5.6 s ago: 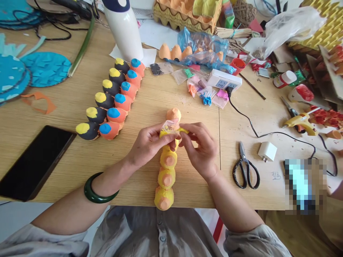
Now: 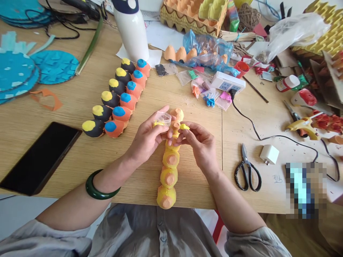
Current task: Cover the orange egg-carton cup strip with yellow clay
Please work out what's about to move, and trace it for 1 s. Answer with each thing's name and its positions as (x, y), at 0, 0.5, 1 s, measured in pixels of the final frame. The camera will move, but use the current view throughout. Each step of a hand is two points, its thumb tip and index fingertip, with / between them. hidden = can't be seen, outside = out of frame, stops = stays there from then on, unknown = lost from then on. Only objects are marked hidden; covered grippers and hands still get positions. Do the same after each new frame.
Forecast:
small clear plastic bag of yellow clay: (162, 120) (166, 127) hidden
small piece of yellow clay: (184, 127) (185, 130) (195, 122)
left hand: (168, 125)/(172, 106) (174, 127)/(174, 112) unknown
right hand: (183, 128)/(180, 125) (185, 133)/(181, 127) (198, 123)/(191, 121)

